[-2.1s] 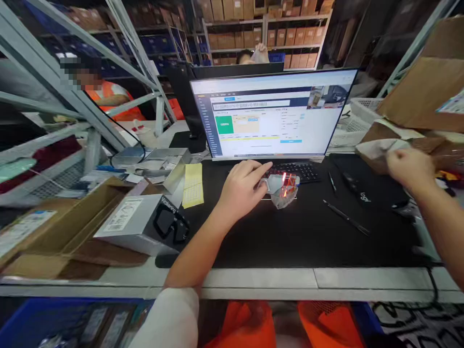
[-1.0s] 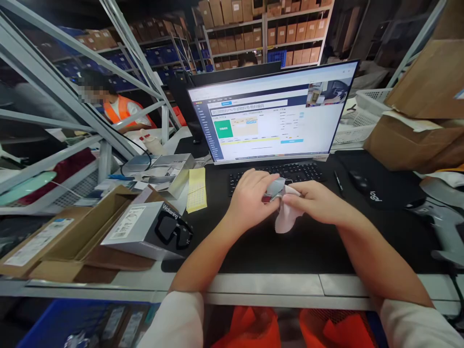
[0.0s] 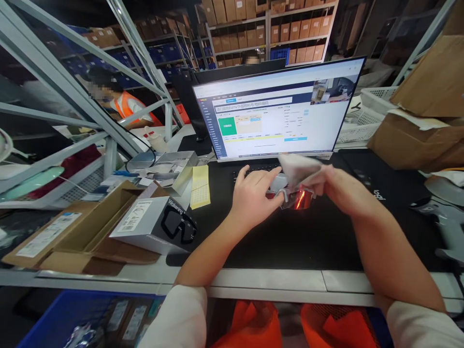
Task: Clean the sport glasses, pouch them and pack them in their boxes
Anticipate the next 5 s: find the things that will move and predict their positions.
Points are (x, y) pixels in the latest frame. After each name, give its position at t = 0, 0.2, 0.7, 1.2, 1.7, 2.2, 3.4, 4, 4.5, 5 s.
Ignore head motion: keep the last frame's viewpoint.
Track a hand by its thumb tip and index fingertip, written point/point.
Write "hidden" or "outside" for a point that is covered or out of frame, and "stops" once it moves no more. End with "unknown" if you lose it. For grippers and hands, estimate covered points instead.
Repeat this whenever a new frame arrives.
mirrored sport glasses: (289, 191) (286, 194) (286, 195) (288, 193) (272, 191) (286, 191) (286, 194) (283, 196) (273, 179) (278, 174)
light cleaning cloth: (300, 172) (296, 183) (292, 191) (289, 186) (289, 203) (310, 214) (305, 219) (300, 215) (330, 168) (293, 192)
left hand: (278, 189)/(280, 171) (278, 190)/(282, 167) (281, 190)/(284, 181) (282, 190)/(283, 181) (275, 184)/(279, 178) (275, 189)/(279, 177) (286, 197)/(291, 190) (282, 195)/(290, 189) (259, 178)/(258, 169) (263, 177)/(259, 171)
right hand: (319, 172)/(288, 179) (306, 183)/(289, 178) (293, 189)/(287, 182) (295, 184)/(288, 188) (306, 212)/(296, 206) (303, 197)/(310, 209) (300, 200)/(300, 211) (295, 194)/(296, 205) (339, 161)/(321, 163) (276, 190)/(260, 186)

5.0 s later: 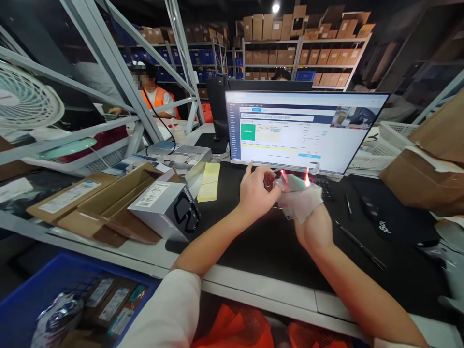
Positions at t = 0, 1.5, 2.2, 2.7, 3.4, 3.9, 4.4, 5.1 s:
mirrored sport glasses: (290, 183) (299, 187) (291, 184) (288, 195) (296, 197) (293, 200) (287, 187) (269, 166)
light cleaning cloth: (302, 202) (310, 201) (341, 186) (339, 191) (298, 215) (307, 213) (336, 183) (404, 174)
left hand: (275, 183)/(273, 177) (288, 193)/(294, 176) (272, 184)/(284, 168) (275, 190)/(287, 182) (288, 200)/(298, 188) (287, 197)/(291, 190) (272, 182)/(272, 175) (267, 166)/(271, 157)
right hand: (286, 197)/(272, 191) (308, 185)/(301, 171) (352, 176)/(329, 179) (335, 189)/(316, 190) (295, 199)/(296, 207) (302, 203)/(301, 210) (347, 179)/(334, 179) (450, 171)/(428, 157)

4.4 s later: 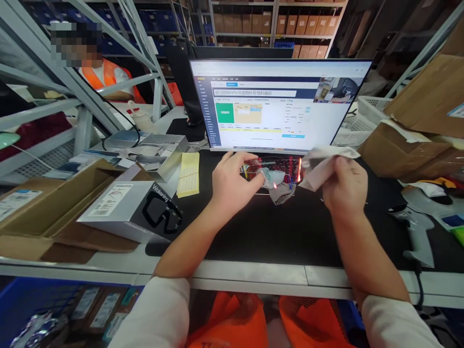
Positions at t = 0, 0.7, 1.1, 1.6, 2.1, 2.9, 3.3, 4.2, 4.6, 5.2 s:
mirrored sport glasses: (273, 174) (251, 151) (276, 186) (274, 189) (269, 183) (269, 186) (272, 186) (277, 191) (261, 188) (267, 195)
light cleaning cloth: (324, 164) (391, 149) (307, 174) (293, 179) (297, 187) (296, 204) (297, 208) (305, 212) (279, 192) (282, 188)
left hand: (256, 169)/(256, 161) (249, 152)/(253, 140) (280, 186)/(290, 176) (284, 185)/(285, 175) (276, 177)/(284, 172) (285, 196)/(290, 180) (287, 197)/(291, 180) (289, 194)/(290, 182) (271, 183)/(261, 171) (278, 199)/(271, 185)
right hand: (335, 159)/(322, 160) (435, 143)/(419, 128) (327, 156)/(299, 148) (303, 161)/(298, 164) (308, 166)/(301, 182) (288, 205)/(284, 207) (288, 204)/(285, 214) (294, 193)/(289, 195) (271, 182)/(259, 175) (269, 193)/(265, 186)

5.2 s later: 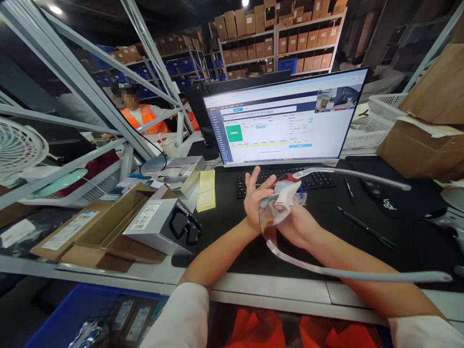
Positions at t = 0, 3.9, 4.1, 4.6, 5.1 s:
mirrored sport glasses: (273, 205) (221, 163) (220, 161) (255, 173) (269, 177)
light cleaning cloth: (286, 197) (365, 196) stops
left hand: (283, 208)/(275, 195) (218, 153)/(223, 157) (227, 154)/(229, 158) (256, 168)/(251, 167) (275, 179)/(265, 177)
right hand: (274, 203)/(270, 196) (357, 183)/(370, 185) (337, 172)/(336, 173) (304, 184)/(299, 171) (333, 167)/(324, 161)

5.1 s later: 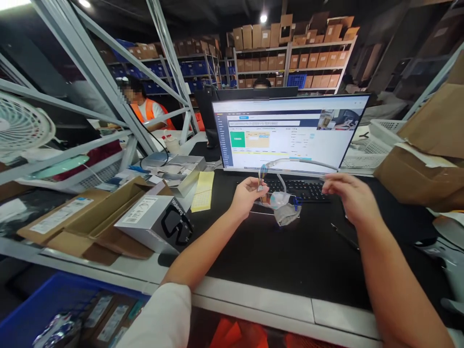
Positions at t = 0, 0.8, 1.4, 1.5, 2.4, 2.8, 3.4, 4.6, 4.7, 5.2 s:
mirrored sport glasses: (266, 186) (254, 174) (235, 164) (237, 167) (264, 190) (263, 182) (263, 183) (278, 189) (279, 187) (298, 222)
thin white protective bag: (279, 199) (280, 200) hidden hidden (289, 221) (286, 212) (287, 212) (286, 236) (288, 231) (280, 236)
left hand: (272, 189)/(262, 185) (254, 174)/(248, 172) (233, 163)/(236, 165) (237, 164)/(240, 167) (261, 188)/(260, 187) (261, 182)/(257, 177) (262, 184)/(261, 176) (276, 202)/(278, 185) (278, 204)/(280, 186) (292, 237)/(300, 212)
right hand: (328, 184)/(320, 177) (280, 191)/(284, 195) unknown

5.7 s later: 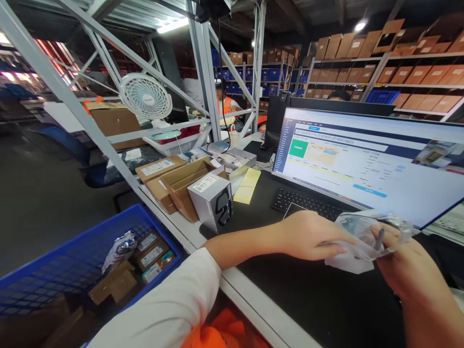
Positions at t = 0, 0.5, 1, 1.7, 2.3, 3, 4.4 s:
mirrored sport glasses: (373, 234) (356, 233) (345, 228) (326, 241) (413, 255) (339, 261) hidden
thin white protective bag: (352, 253) (341, 252) (327, 242) (321, 247) (408, 260) (364, 300) hidden
gray drawstring pouch: (328, 242) (328, 242) (328, 242) (328, 242) (333, 241) (303, 237) (327, 238)
left hand: (343, 253)/(352, 247) (336, 242)/(329, 239) (329, 236)/(314, 228) (328, 224)/(323, 225) (336, 244)/(334, 238) (309, 212)/(320, 222) (332, 255)/(352, 224)

